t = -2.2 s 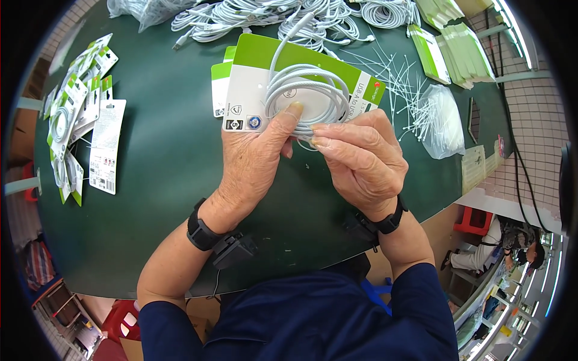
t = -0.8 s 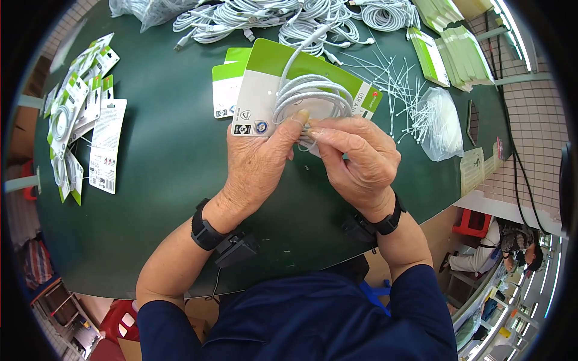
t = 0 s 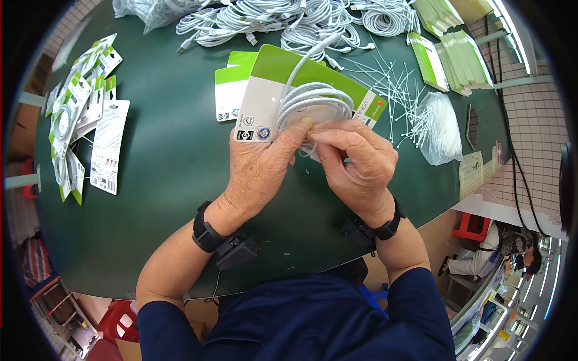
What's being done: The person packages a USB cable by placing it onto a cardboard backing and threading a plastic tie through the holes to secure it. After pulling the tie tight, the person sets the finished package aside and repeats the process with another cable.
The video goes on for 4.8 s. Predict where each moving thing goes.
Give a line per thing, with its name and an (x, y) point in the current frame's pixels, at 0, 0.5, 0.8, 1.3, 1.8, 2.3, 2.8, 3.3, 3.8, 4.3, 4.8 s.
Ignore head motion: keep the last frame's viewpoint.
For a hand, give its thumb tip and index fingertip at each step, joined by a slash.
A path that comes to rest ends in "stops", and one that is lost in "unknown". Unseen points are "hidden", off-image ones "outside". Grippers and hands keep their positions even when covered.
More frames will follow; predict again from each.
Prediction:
green and white backing card: (307, 101) (307, 111) (306, 114) (317, 104) (324, 120) (326, 121) (330, 130) (324, 135) (320, 155) (302, 155) (282, 115)
coiled white USB cable: (314, 110) (307, 117) (304, 117) (312, 106) (326, 123) (333, 128) (339, 139) (318, 143) (311, 166) (287, 164) (270, 119)
white plastic tie: (308, 146) (299, 149) (298, 150) (303, 139) (310, 154) (321, 154) (323, 161) (318, 148) (312, 130) (310, 144) hidden
left hand: (305, 122)/(299, 113) (299, 126)/(297, 121) (297, 128)/(296, 121) (300, 115)/(294, 98) (317, 128)/(310, 110) (323, 136)/(316, 117) (330, 144)/(323, 125) (315, 150)/(316, 121) (310, 163)/(310, 137) (293, 147)/(287, 145) (276, 131)/(269, 107)
right hand: (319, 139)/(319, 136) (312, 149)/(310, 145) (311, 146)/(310, 143) (385, 88)/(378, 83) (352, 136)/(320, 120) (344, 130)/(326, 120) (337, 162)/(331, 129) (318, 160)/(315, 114) (316, 122)/(314, 127) (315, 136)/(317, 137) (330, 115)/(327, 104)

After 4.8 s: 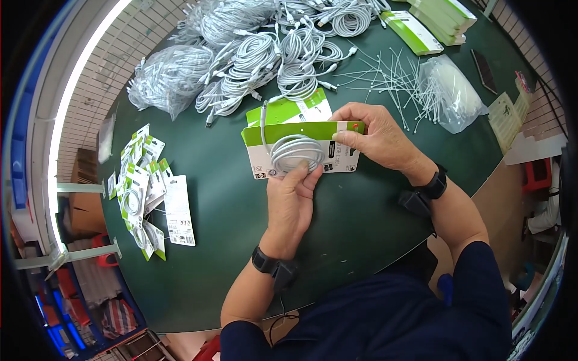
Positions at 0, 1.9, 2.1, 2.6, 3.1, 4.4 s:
green and white backing card: (303, 149) (311, 162) (312, 164) (309, 166) (314, 168) (322, 164)
coiled white USB cable: (296, 154) (317, 167) (316, 170) (312, 172) (316, 173) (321, 173)
left hand: (303, 163)/(293, 145) (297, 177)/(299, 157) (300, 178)/(299, 165) (301, 176)/(299, 169) (303, 175)/(303, 168) (302, 175)/(305, 167)
right hand: (338, 133)/(333, 125) (329, 151)/(322, 142) (328, 158)/(320, 143) (324, 164)/(310, 152) (328, 165)/(325, 158) (341, 148)/(338, 135)

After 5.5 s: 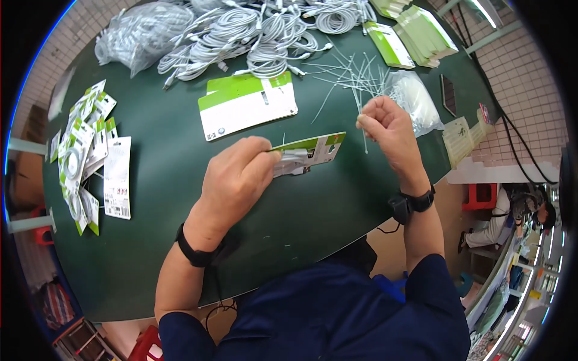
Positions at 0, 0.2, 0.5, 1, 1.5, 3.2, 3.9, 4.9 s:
green and white backing card: (294, 156) (306, 166) (305, 163) (295, 159) (297, 151) (300, 150) (301, 150) (303, 155)
coiled white USB cable: (289, 162) (300, 173) (300, 168) (290, 166) (295, 158) (298, 156) (298, 156) (299, 161)
white plastic tie: (284, 140) (295, 149) (293, 146) (286, 143) (294, 135) (295, 138) hidden hidden
white plastic tie: (362, 125) (348, 115) (319, 103) (294, 110) (304, 122) (284, 128) (283, 131) (302, 167)
left hand: (269, 162)/(273, 156) (276, 174)/(284, 168) (277, 173)/(284, 166) (266, 170)/(276, 163) (272, 161)/(282, 153) (274, 159)/(284, 150) (275, 161)/(285, 151) (281, 158)/(284, 157)
right hand: (358, 119)/(363, 121) (346, 101)/(342, 98) (317, 95)/(308, 92) (293, 106)/(282, 97) (296, 100)/(293, 109) (282, 118)/(282, 119) (280, 127)/(280, 128) (287, 143)/(282, 140)

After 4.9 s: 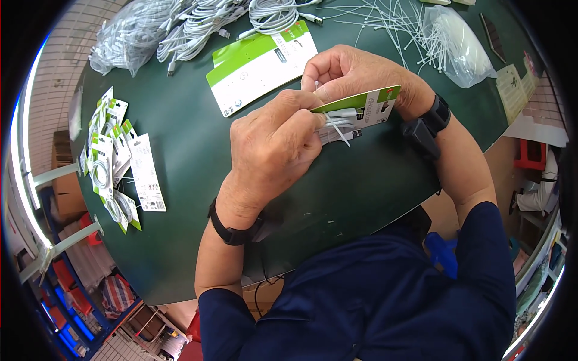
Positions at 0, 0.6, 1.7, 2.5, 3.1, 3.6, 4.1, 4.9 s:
green and white backing card: (336, 117) (312, 107) (301, 112) (329, 139) (333, 144) (334, 143) (330, 142) (320, 137)
coiled white USB cable: (332, 125) (305, 115) (296, 116) (322, 135) (328, 141) (329, 141) (324, 139) (317, 135)
white plastic tie: hidden (318, 132) hidden (337, 154) (343, 160) (343, 160) (338, 158) (333, 153)
white plastic tie: (338, 130) (295, 90) hidden (301, 87) (308, 93) (309, 93) (303, 100) (306, 115)
left hand: (310, 123)/(312, 123) (280, 109)/(281, 95) (274, 107)/(275, 95) (300, 125)/(302, 115) (308, 129)/(312, 119) (309, 130)/(312, 120) (308, 127)/(310, 116) (298, 121)/(307, 109)
right hand: (314, 104)/(309, 101) (339, 37)/(341, 26) (310, 90)/(303, 79) (303, 93)/(303, 86) (299, 79)/(303, 74) (300, 73)/(306, 70) (311, 92)/(297, 86) (329, 122)/(308, 118)

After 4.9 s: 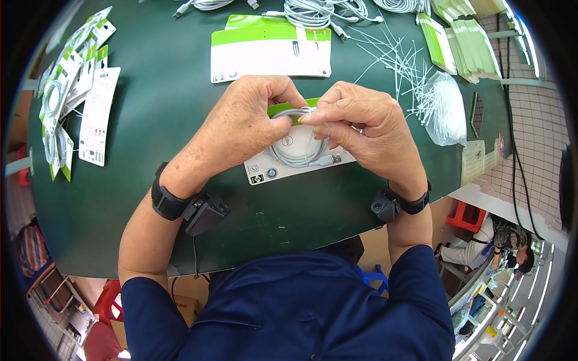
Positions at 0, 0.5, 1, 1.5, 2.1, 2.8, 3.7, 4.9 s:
green and white backing card: (300, 141) (299, 134) (299, 134) (298, 134) (299, 137) (312, 134) (324, 148) (294, 63)
coiled white USB cable: (297, 138) (295, 132) (295, 133) (295, 134) (294, 135) (298, 134) (306, 150) (281, 86)
white plastic tie: (307, 161) (307, 158) (305, 158) (304, 159) (304, 160) (309, 163) (312, 178) (310, 95)
white plastic tie: (303, 115) (307, 112) (309, 110) (308, 111) (302, 113) (301, 109) (315, 124) (254, 66)
left hand: (286, 117)/(298, 110) (273, 114)/(291, 103) (276, 113)/(293, 103) (280, 112)/(295, 102) (281, 115)/(296, 106) (280, 111)/(299, 101) (290, 131)/(322, 112) (270, 74)/(262, 31)
right hand: (320, 130)/(305, 118) (323, 119)/(325, 123) (320, 119)/(327, 121) (318, 118)/(328, 122) (314, 124)/(313, 127) (362, 71)/(358, 59) (318, 116)/(321, 104) (358, 64)/(337, 58)

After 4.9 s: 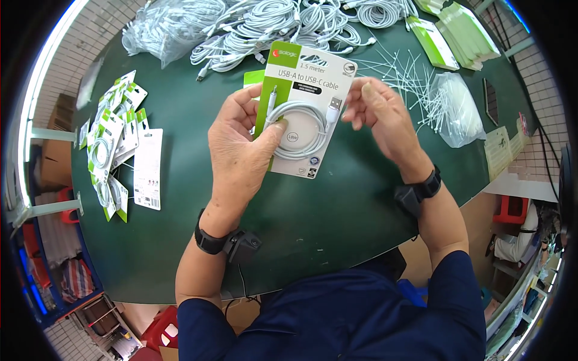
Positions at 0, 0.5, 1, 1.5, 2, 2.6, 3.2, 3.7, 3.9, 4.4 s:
green and white backing card: (303, 108) (308, 112) (303, 124) (307, 115) (321, 113) (337, 87) (303, 109) (311, 141) (318, 135) (282, 108)
coiled white USB cable: (297, 130) (305, 129) (307, 143) (312, 133) (324, 126) (335, 102) (306, 118) (312, 142) (318, 137) (281, 120)
white plastic tie: (322, 133) hidden hidden hidden hidden (358, 107) (323, 131) (289, 155) hidden hidden
white plastic tie: (272, 118) hidden hidden hidden hidden (310, 93) hidden hidden hidden (309, 116)
left hand: (286, 122)/(271, 86) (290, 116)/(271, 86) (295, 128)/(302, 109) (298, 129)/(303, 113) (325, 159)/(329, 149) (318, 126)/(300, 100) (277, 107)/(268, 89) (294, 110)/(285, 92) (309, 132)/(304, 116) (263, 115)/(259, 99)
right hand: (357, 93)/(342, 91) (321, 125)/(309, 114) (314, 137)/(306, 129) (318, 127)/(309, 117) (333, 109)/(323, 107) (344, 98)/(335, 85) (395, 75)/(398, 47) (322, 130)/(319, 110) (327, 123)/(327, 110) (374, 82)/(379, 72)

